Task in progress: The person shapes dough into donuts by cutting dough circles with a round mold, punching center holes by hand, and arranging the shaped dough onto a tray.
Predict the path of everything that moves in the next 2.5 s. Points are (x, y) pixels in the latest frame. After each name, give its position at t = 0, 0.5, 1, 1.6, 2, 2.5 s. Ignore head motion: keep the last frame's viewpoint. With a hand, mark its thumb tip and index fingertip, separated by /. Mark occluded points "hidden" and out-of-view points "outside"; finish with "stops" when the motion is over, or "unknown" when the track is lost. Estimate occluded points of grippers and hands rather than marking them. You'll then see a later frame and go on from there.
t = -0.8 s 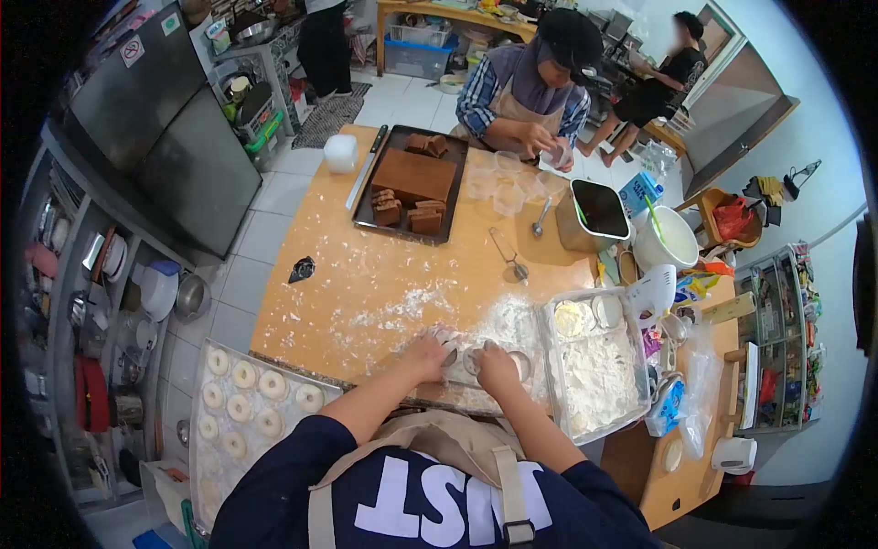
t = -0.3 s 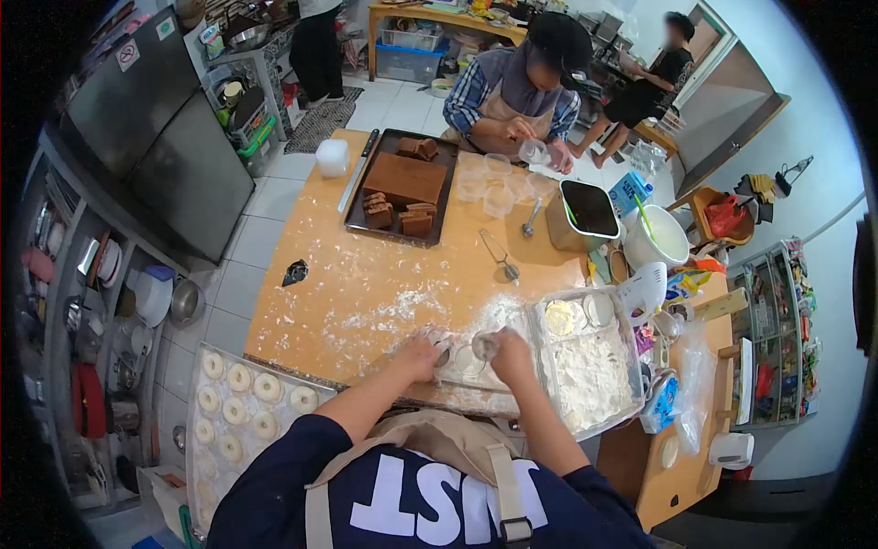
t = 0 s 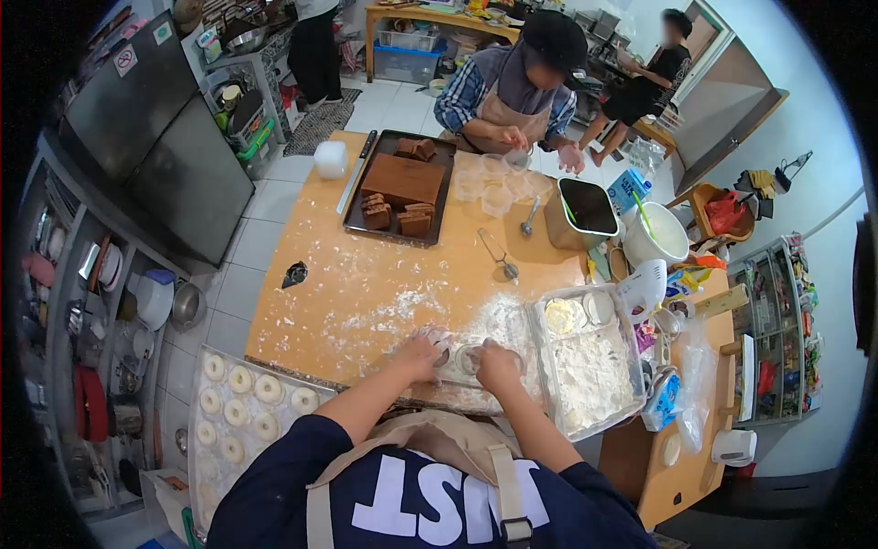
round metal donut cutter: (471, 361) (466, 361) (467, 359) (499, 323) (511, 319) (511, 319)
right hand: (485, 364)/(473, 357) (476, 363)/(471, 359) (480, 362)/(473, 359) (510, 331)/(505, 320) (486, 370)/(483, 364) (479, 371)/(476, 359)

